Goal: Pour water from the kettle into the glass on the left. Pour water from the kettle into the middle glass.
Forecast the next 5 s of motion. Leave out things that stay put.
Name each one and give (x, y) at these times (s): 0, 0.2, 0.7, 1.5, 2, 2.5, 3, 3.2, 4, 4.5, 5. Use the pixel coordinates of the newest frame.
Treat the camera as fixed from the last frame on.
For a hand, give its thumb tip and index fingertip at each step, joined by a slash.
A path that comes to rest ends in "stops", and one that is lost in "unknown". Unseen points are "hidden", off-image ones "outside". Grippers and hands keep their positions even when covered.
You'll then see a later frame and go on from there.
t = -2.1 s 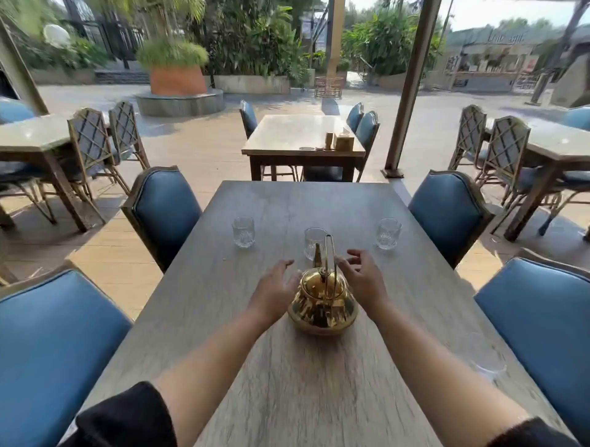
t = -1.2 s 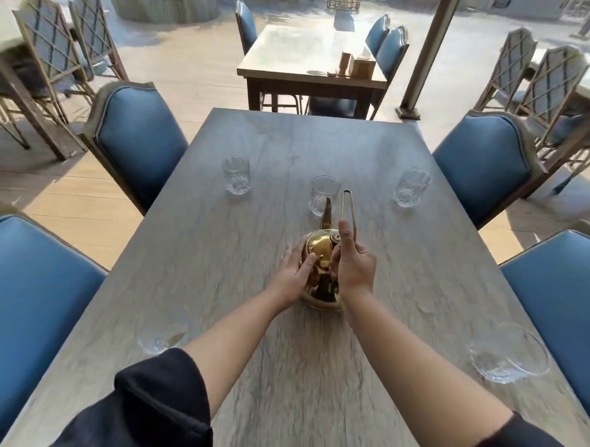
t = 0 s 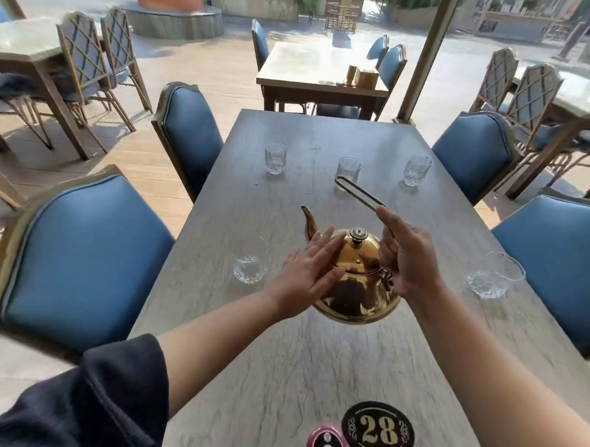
golden kettle: (356, 277) (327, 286) (305, 298) (307, 294) (305, 294) (303, 292) (301, 294) (302, 296) (299, 305) (291, 337) (182, 362)
left hand: (343, 268)/(344, 230) (316, 281)/(321, 241) (292, 302)/(293, 256) (289, 293)/(290, 252) (285, 291)/(288, 251) (284, 290)/(286, 250) (282, 292)/(284, 250) (283, 293)/(285, 252) (285, 300)/(294, 258) (276, 322)/(284, 271) (178, 329)/(189, 285)
right hand: (380, 211)/(398, 245) (342, 219)/(362, 256) (290, 222)/(309, 257) (273, 212)/(301, 240) (270, 210)/(299, 238) (264, 208)/(294, 234) (264, 212)/(291, 237) (265, 213)/(292, 238) (299, 228)/(314, 266) (301, 250)/(318, 297) (191, 263)/(194, 326)

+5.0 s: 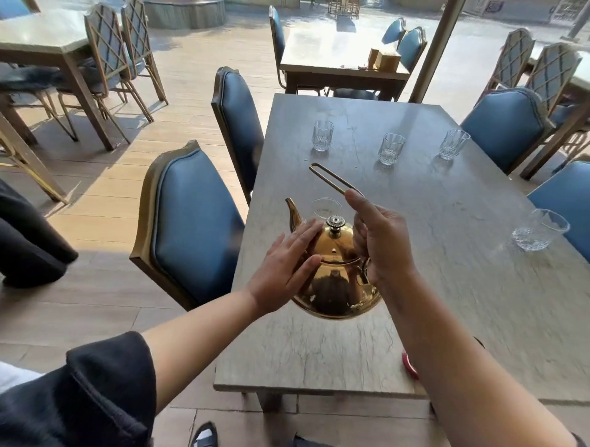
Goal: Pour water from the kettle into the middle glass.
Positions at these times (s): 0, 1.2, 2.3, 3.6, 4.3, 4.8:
golden kettle: (336, 270) (216, 176) (251, 129) (286, 110) (289, 112) (289, 113)
left hand: (318, 252)/(322, 220) (219, 171)/(243, 149) (254, 127)/(277, 123) (283, 112)/(308, 107) (288, 112)/(311, 110) (287, 113)/(311, 111)
right hand: (348, 191)/(367, 230) (233, 116)/(222, 142) (275, 93)/(259, 105) (314, 78)/(305, 85) (317, 78)/(309, 87) (316, 78)/(311, 89)

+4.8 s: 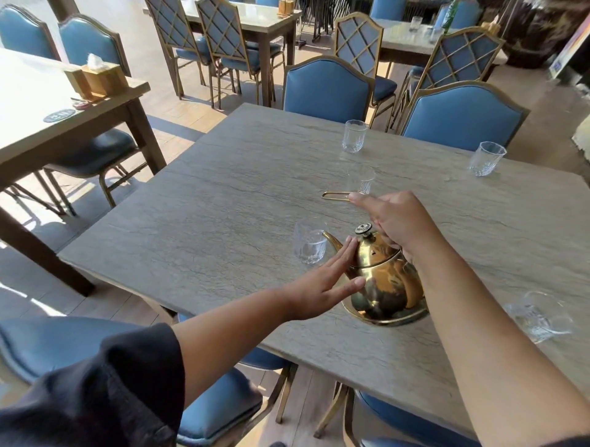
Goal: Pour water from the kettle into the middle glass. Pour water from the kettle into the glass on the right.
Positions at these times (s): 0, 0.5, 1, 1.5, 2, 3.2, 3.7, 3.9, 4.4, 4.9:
golden kettle: (383, 277) (384, 277) (382, 276) (382, 279) (382, 290) (404, 202) (403, 193) stops
left hand: (365, 279)/(357, 236) (365, 279)/(357, 237) (364, 278)/(357, 237) (363, 279)/(357, 238) (370, 289)/(365, 245) (393, 196)/(393, 178) (391, 186)/(388, 172) stops
right hand: (349, 192)/(376, 216) (347, 192)/(376, 214) (346, 190)/(378, 212) (351, 192)/(382, 217) (381, 209)/(407, 240) (406, 136)/(419, 155) (393, 129)/(406, 143) (390, 128)/(403, 143) (387, 128)/(401, 141) (386, 128)/(399, 143)

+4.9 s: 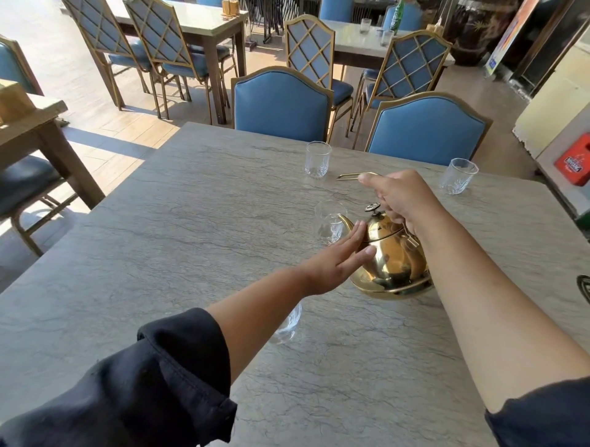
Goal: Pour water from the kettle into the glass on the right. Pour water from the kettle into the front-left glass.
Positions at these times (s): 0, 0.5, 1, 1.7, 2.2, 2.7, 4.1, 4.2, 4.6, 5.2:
golden kettle: (389, 254) (388, 254) (388, 255) (384, 260) (395, 288) outside outside outside outside outside
left hand: (374, 249)/(364, 222) (372, 249)/(363, 222) (373, 248)/(364, 222) (375, 254)/(365, 223) (388, 282)/(376, 240) outside/(423, 360) outside outside outside outside
right hand: (359, 173)/(377, 193) (355, 173)/(370, 187) (357, 172)/(374, 195) (370, 178)/(387, 205) (411, 206)/(415, 253) (515, 348)/outside outside outside outside outside

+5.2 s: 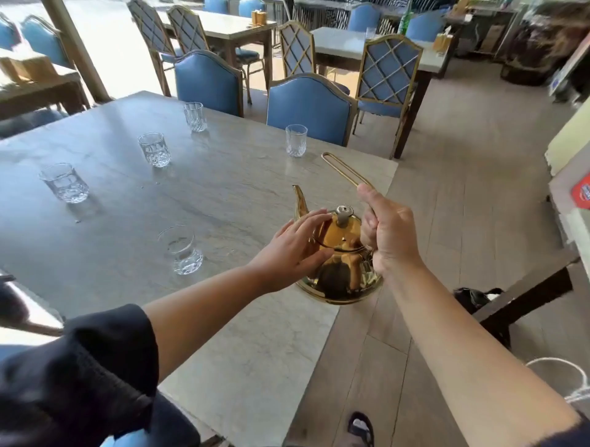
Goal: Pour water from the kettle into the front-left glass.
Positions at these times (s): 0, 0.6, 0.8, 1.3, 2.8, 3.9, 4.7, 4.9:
golden kettle: (340, 257) (380, 183) (371, 163) (362, 129) (353, 111) stops
left hand: (334, 249)/(332, 214) (370, 182)/(360, 159) (362, 165)/(353, 144) (354, 133)/(342, 118) (345, 117)/(330, 107) stops
right hand: (359, 185)/(373, 222) (381, 128)/(401, 149) (371, 117)/(387, 133) (354, 89)/(368, 103) (323, 79)/(339, 86) (317, 79)/(332, 87) stops

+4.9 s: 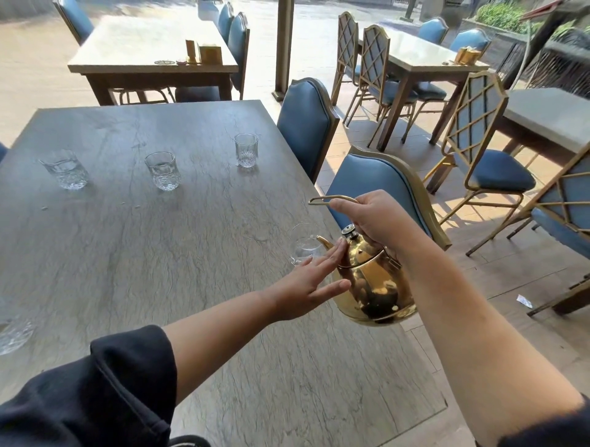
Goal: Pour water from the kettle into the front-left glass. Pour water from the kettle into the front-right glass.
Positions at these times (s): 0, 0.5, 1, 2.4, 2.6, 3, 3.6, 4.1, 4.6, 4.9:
golden kettle: (371, 278) (369, 282) (364, 302) outside (587, 264) (538, 190) (438, 126) (365, 100) (325, 106) (317, 110)
left hand: (349, 280)/(345, 240) (348, 283)/(348, 241) (351, 301)/(359, 258) outside/(589, 277) (582, 267)/(564, 238) (537, 193)/(514, 172) (436, 131)/(415, 114) (366, 100)/(340, 88) (328, 98)/(297, 100) (320, 99)/(287, 107)
right hand: (328, 199)/(344, 225) (339, 202)/(354, 233) (380, 230)/(389, 272) outside outside (541, 147)/(562, 162) (432, 87)/(450, 99) (354, 58)/(370, 69) (300, 76)/(316, 80) (288, 83)/(303, 83)

